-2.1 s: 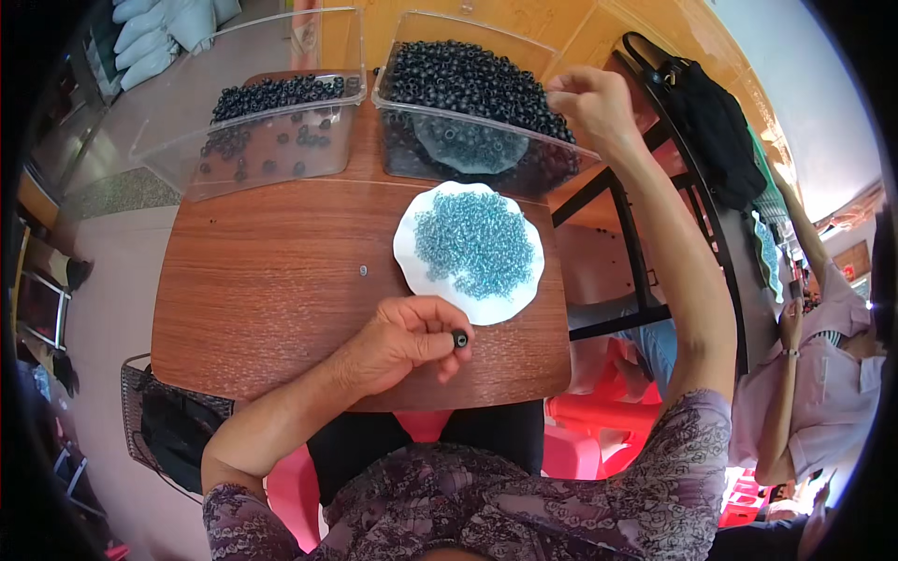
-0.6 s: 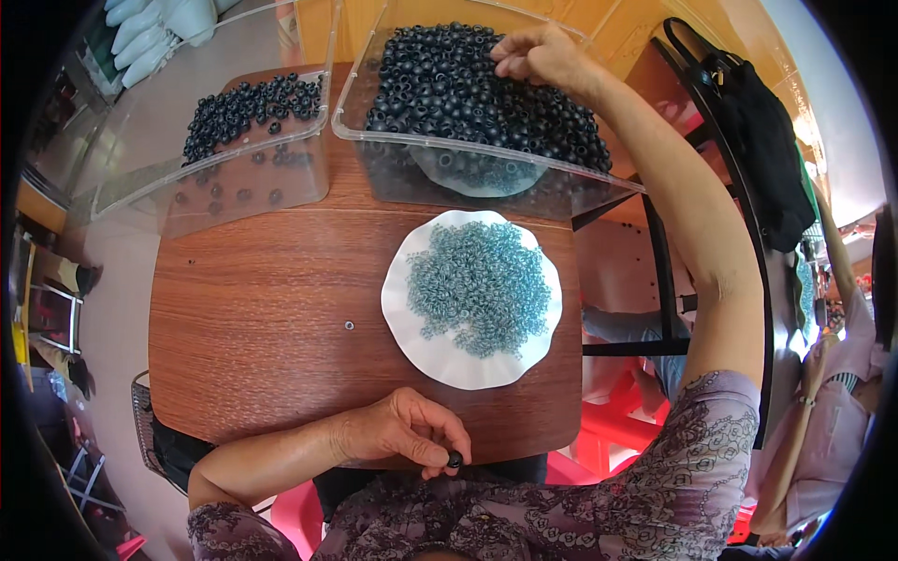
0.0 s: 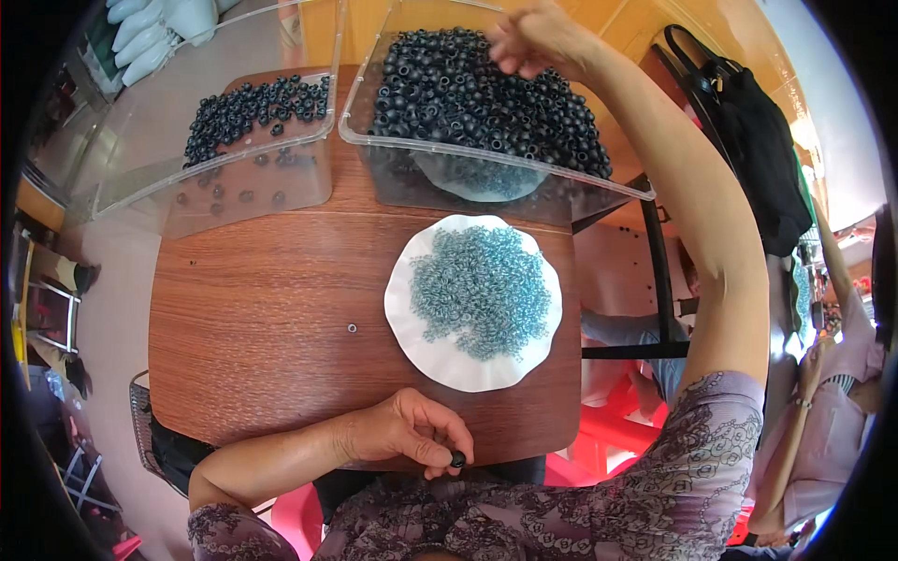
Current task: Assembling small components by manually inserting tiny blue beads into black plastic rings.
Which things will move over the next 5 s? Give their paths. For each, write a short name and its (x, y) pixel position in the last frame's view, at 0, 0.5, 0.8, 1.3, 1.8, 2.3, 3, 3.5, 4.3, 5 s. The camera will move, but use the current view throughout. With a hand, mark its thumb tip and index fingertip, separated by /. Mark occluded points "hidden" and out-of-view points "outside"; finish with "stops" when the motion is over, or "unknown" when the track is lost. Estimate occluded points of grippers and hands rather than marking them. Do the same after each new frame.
small black plastic insert: hidden hidden hidden hidden (512, 407) (483, 448) (470, 450) (469, 447) (460, 447) hidden
left hand: (455, 460)/(468, 456) (460, 461)/(474, 456) (460, 461)/(476, 457) (462, 458)/(475, 455) (450, 455)/(468, 445) (447, 452)/(465, 433) (450, 448)/(463, 435) (453, 446)/(461, 435) (448, 444)/(455, 436) (459, 463)/(461, 458)
right hand: (499, 34)/(490, 42) (504, 92)/(495, 83) (489, 110)/(474, 90) (506, 77)/(502, 78) (519, 420)/(520, 379) (489, 455)/(490, 439) (479, 452)/(475, 446) (476, 451)/(462, 434) (470, 450)/(463, 436) (467, 472)/(447, 461)

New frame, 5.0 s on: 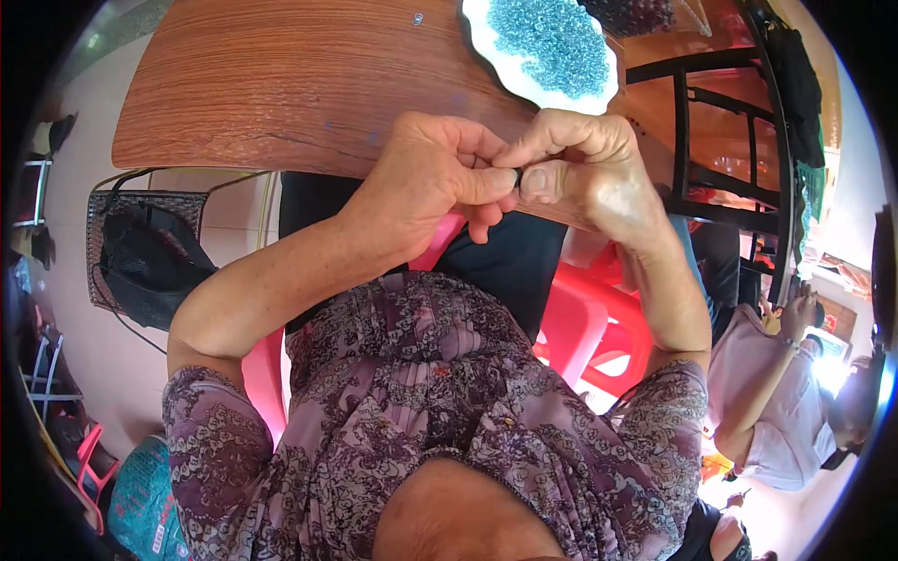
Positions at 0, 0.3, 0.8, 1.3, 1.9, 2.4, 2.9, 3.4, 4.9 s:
black plastic ring: (516, 178) (510, 160) hidden hidden hidden hidden hidden hidden hidden
black plastic ring: hidden hidden hidden hidden hidden hidden hidden outside (521, 129)
left hand: (518, 173)/(515, 176) (509, 150)/(509, 153) outside unknown
right hand: (524, 190)/(504, 167) (515, 166)/(504, 151) (582, 124)/(569, 102) (538, 61)/(531, 39) (411, 47)/(406, 39) (523, 87)/(516, 62) (546, 87)/(560, 74) (593, 75)/(594, 59) (528, 143)/(529, 111)

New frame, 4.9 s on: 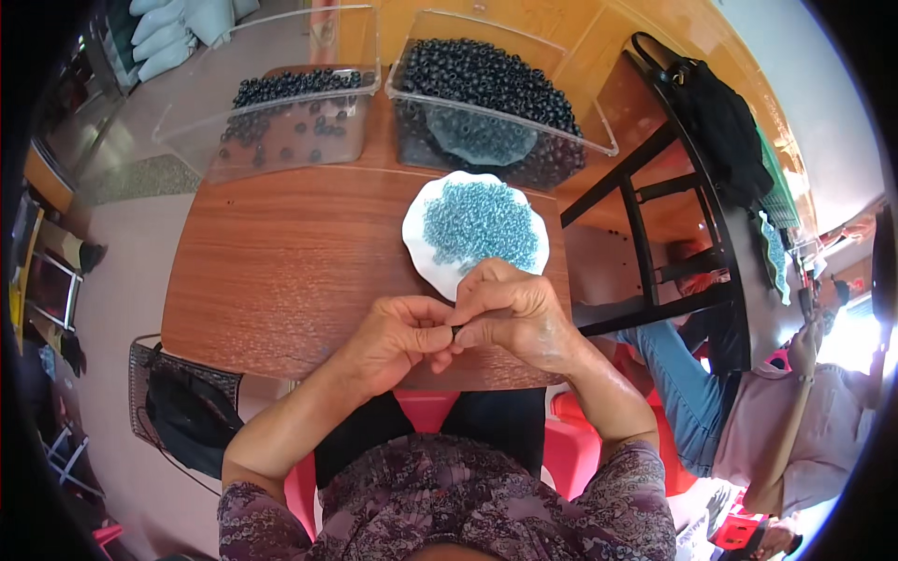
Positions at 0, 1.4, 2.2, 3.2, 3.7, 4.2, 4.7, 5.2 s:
black plastic ring: (456, 332) (430, 236) (423, 223) (422, 284) (440, 307) (452, 321) (455, 329) (464, 340)
small black plastic insert: hidden hidden hidden (445, 290) (455, 313) (464, 325) (463, 332) hidden
left hand: (448, 328)/(460, 320) (419, 233)/(438, 234) (412, 224)/(428, 220) (413, 290)/(427, 276) (436, 313)/(444, 297) (448, 327)/(455, 312) (451, 335)/(458, 323) (455, 337)/(463, 332)
right hand: (462, 342)/(454, 323) (469, 92)/(461, 91) (493, 96)/(486, 90) (451, 300)/(448, 287) (459, 320)/(462, 299) (468, 329)/(473, 312) (467, 334)/(468, 318) (463, 349)/(442, 316)

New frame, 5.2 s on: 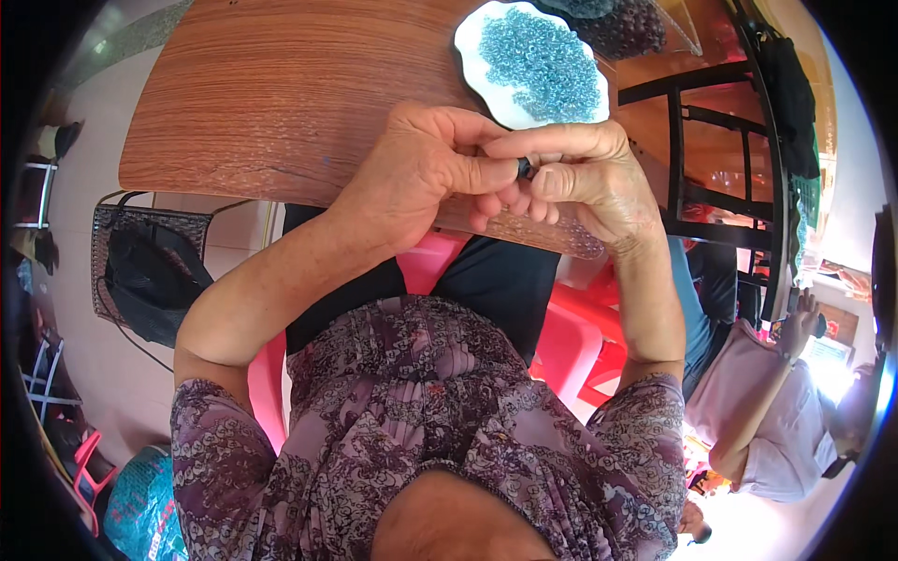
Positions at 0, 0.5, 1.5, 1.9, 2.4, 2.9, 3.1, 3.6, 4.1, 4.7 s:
right hand: (526, 176)/(497, 135) (515, 178)/(494, 153) (560, 125)/(556, 105) (578, 111)/(574, 92) outside outside outside outside outside outside

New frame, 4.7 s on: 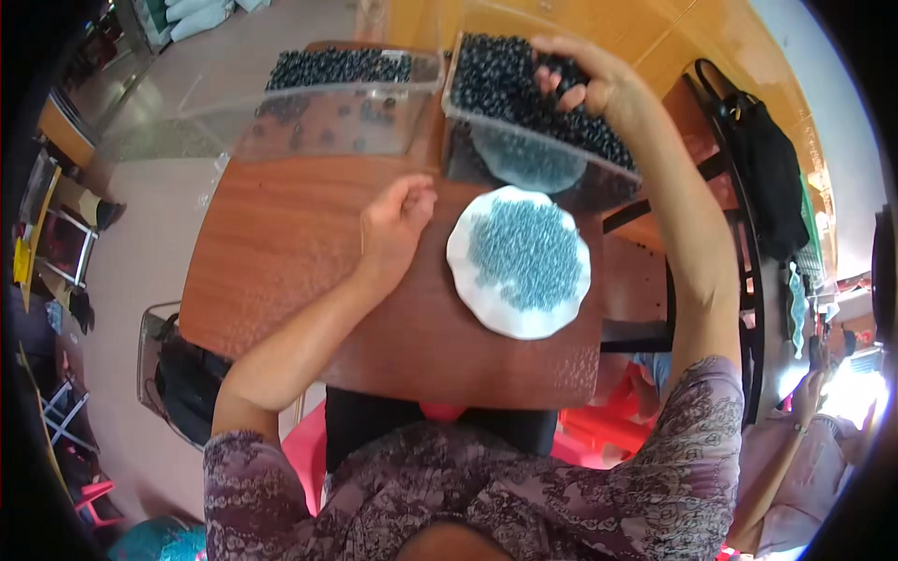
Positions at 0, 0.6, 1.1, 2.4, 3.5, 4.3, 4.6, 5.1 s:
handful of black plastic rings: (564, 76) (401, 189) hidden (408, 197) stops
black plastic ring: hidden hidden hidden hidden (438, 263) (436, 309) (424, 306) (433, 318)
left hand: (427, 202)/(427, 181) (329, 143)/(357, 137) (375, 143)/(382, 138) (388, 144)/(397, 142) (361, 192)/(368, 180) (425, 309)/(436, 292) (425, 316)/(428, 293) (418, 321)/(436, 311)
right hand: (534, 39)/(542, 56) (372, 145)/(381, 157) (380, 167)/(386, 155) (428, 221)/(423, 204) (442, 276)/(448, 255) (451, 321)/(450, 308) (447, 320)/(449, 299) (444, 317)/(446, 300)

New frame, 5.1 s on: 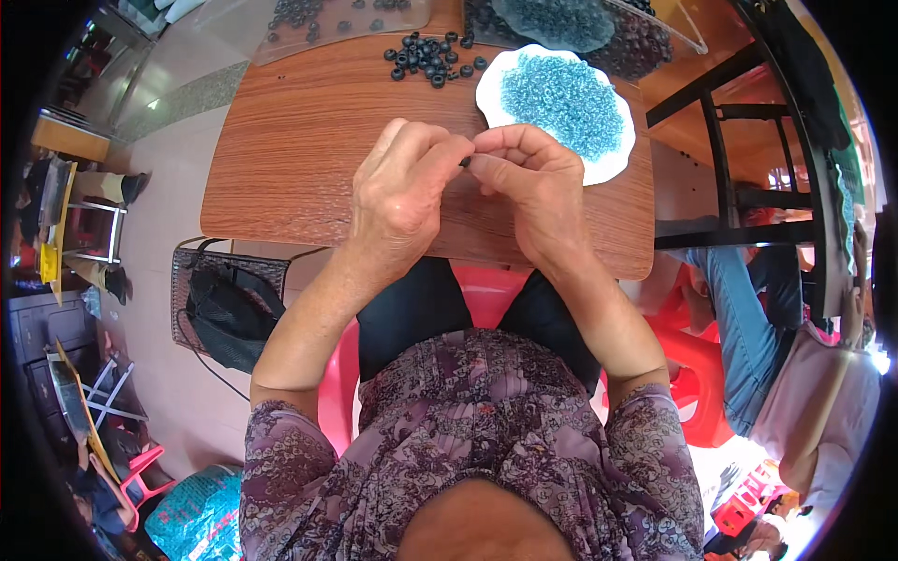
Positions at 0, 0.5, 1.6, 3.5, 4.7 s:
black plastic ring: (463, 160) (449, 152) (442, 143) hidden (460, 156)
left hand: (446, 165)/(465, 144) (442, 164)/(448, 143) (432, 142)/(444, 143) unknown
right hand: (475, 160)/(477, 143) (478, 159)/(482, 146) (565, 143)/(558, 133) (569, 159)/(558, 150) (547, 164)/(543, 157)

